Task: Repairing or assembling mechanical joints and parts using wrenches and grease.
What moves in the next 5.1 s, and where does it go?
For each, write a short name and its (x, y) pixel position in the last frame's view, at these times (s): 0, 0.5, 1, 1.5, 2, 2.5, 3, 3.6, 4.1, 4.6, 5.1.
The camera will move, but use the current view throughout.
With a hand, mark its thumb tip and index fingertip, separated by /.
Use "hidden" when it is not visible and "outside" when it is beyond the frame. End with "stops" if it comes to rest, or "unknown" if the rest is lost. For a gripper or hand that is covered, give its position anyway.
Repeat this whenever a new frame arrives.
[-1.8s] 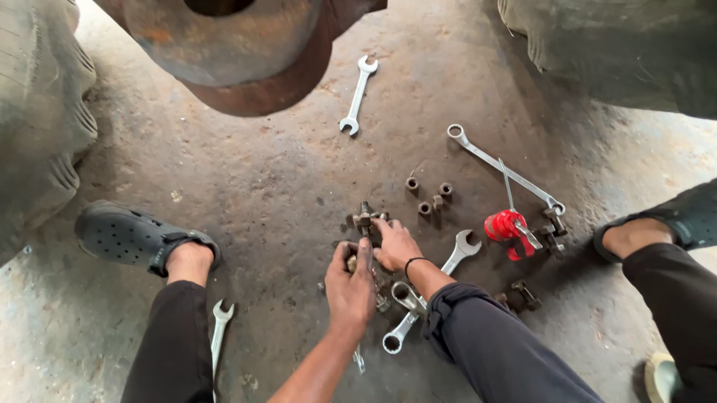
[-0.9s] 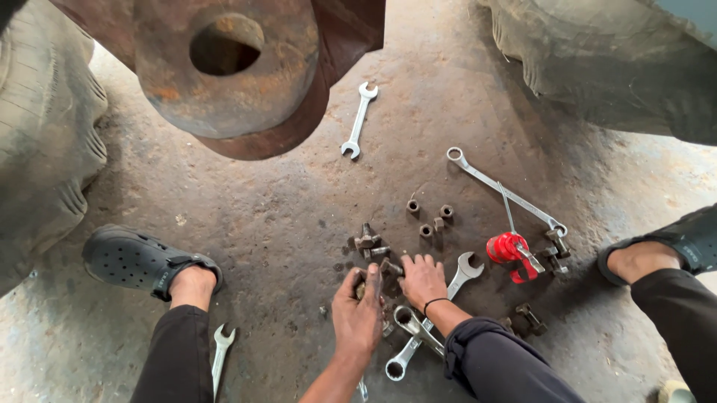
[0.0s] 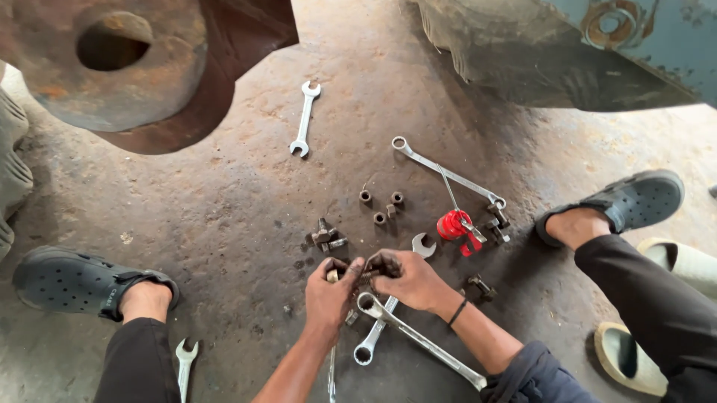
red oil can: (455, 226) (455, 226) (460, 225) (472, 307) (457, 294) (457, 288) (457, 289) (456, 288) (464, 284) stops
handful of metal fasteners: (334, 274) (334, 272) (338, 274) (329, 256) (328, 264) stops
dark threaded bolt: (369, 272) (361, 276) (360, 272) (360, 269) (357, 267) (360, 269) (358, 266) (356, 266) stops
left hand: (360, 261)/(352, 277) (347, 261)/(347, 273) (355, 261)/(356, 277) (341, 250)/(348, 258) (342, 258)/(342, 259) stops
right hand: (373, 283)/(368, 276) (374, 271)/(375, 265) (462, 231)/(464, 236) (487, 276)/(490, 311) (463, 300)/(469, 295) (466, 297)/(469, 286) (462, 297)/(468, 287) (466, 301)/(467, 286) (473, 293)/(475, 277) (474, 292)/(475, 277) (467, 297)/(470, 280)

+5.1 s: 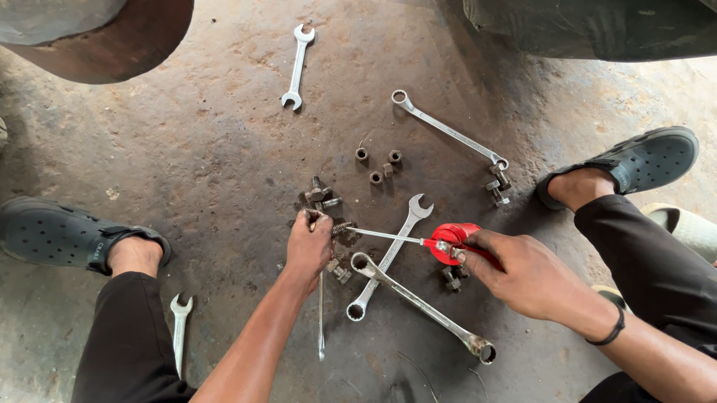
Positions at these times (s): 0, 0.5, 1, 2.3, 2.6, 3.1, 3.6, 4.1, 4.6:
red oil can: (450, 243) (451, 245) (450, 245) (441, 251) (447, 249) (455, 245) (452, 244) (451, 245) (457, 209)
left hand: (328, 218)/(328, 220) (328, 219)/(327, 221) (329, 218)/(328, 221) (329, 219)/(329, 221) (326, 219)/(326, 222) (324, 219)/(323, 221) (324, 220)/(324, 220) (324, 220)/(323, 222) (341, 224)/(332, 226)
right hand: (457, 257)/(461, 241) (459, 254)/(465, 242) (455, 257)/(462, 240) (448, 262)/(451, 246) (455, 258)/(458, 242) (462, 251)/(471, 247) (461, 252)/(470, 245) (458, 251)/(472, 249) (466, 202)/(456, 211)

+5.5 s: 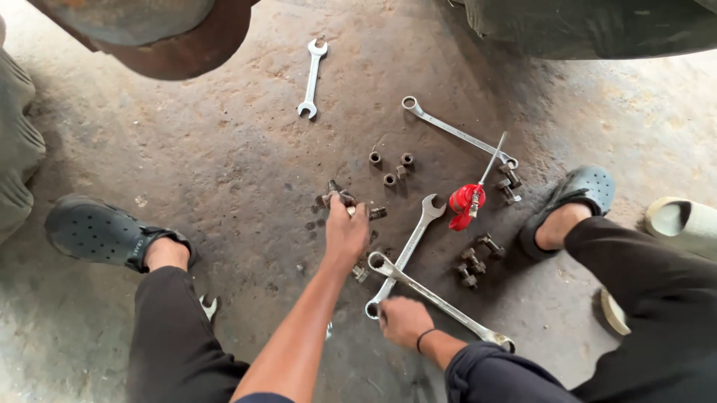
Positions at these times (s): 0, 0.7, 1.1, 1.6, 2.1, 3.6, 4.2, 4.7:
handful of metal fasteners: (351, 209) (360, 213) (363, 200) (380, 221) (390, 240) (387, 245) stops
dark threaded bolt: (376, 213) (388, 216) (391, 207) (415, 226) (417, 244) (414, 251) stops
large hex nut: (401, 171) (430, 178) (454, 184) (444, 210) (433, 239) (423, 254) stops
left hand: (364, 205)/(353, 203) (373, 207)/(364, 208) (378, 194)/(370, 194) (400, 204)/(380, 195) (409, 225)/(401, 237) (407, 232)/(399, 242) stops
right hand: (383, 319)/(385, 316) (418, 184)/(412, 173) (448, 160)/(436, 173) (460, 201)/(446, 196) (448, 254)/(434, 228) (434, 249)/(422, 238) (435, 251)/(427, 240) (441, 237)/(435, 247)

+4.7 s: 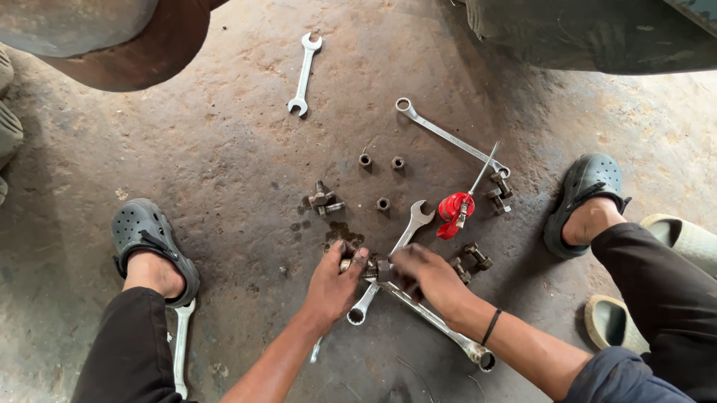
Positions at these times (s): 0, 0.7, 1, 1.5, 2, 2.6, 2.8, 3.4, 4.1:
left hand: (365, 251)/(360, 258) (369, 253)/(361, 262) (369, 253)/(362, 260) (370, 254)/(365, 261) (371, 257)/(367, 260) (372, 256)/(366, 261) (372, 258)/(364, 264) (370, 257)/(363, 262) (376, 256)/(370, 270)
right hand: (398, 256)/(394, 265) (391, 271)/(389, 260) (390, 268)/(387, 257) (410, 249)/(394, 270) (385, 261)/(380, 287) (396, 257)/(391, 298) (384, 267)/(379, 296) (380, 289)/(381, 262) (391, 266)/(384, 278)

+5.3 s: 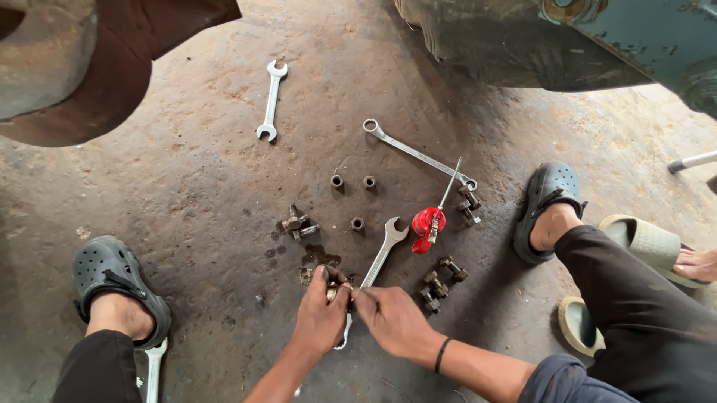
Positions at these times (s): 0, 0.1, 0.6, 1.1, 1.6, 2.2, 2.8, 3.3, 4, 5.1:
handful of metal fasteners: (333, 292) (333, 292) (328, 289) (328, 287) stops
large hex nut: hidden hidden (355, 304) (356, 302) (356, 299) (360, 290) stops
left hand: (346, 285)/(341, 282) (346, 283)/(341, 282) (341, 279)/(336, 277) stops
right hand: (353, 294)/(364, 309) (360, 285)/(369, 323) (356, 283)/(357, 320) (353, 293)/(350, 299) (352, 309)/(352, 284) (367, 276)/(365, 295) (372, 273)/(367, 286) (369, 271)/(367, 278) (372, 268)/(365, 287) (363, 291)/(362, 305)

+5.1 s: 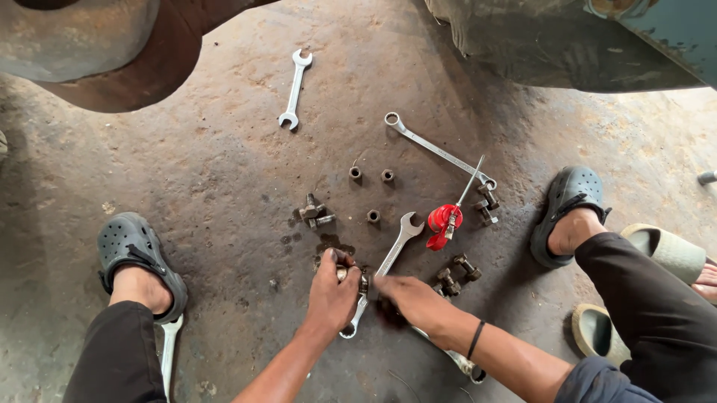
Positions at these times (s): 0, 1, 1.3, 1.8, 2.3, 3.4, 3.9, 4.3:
right hand: (378, 284)/(376, 298) (400, 264)/(385, 283) (393, 265)/(379, 286) (388, 264)/(375, 287) (381, 274)/(379, 273) (394, 267)/(382, 283) stops

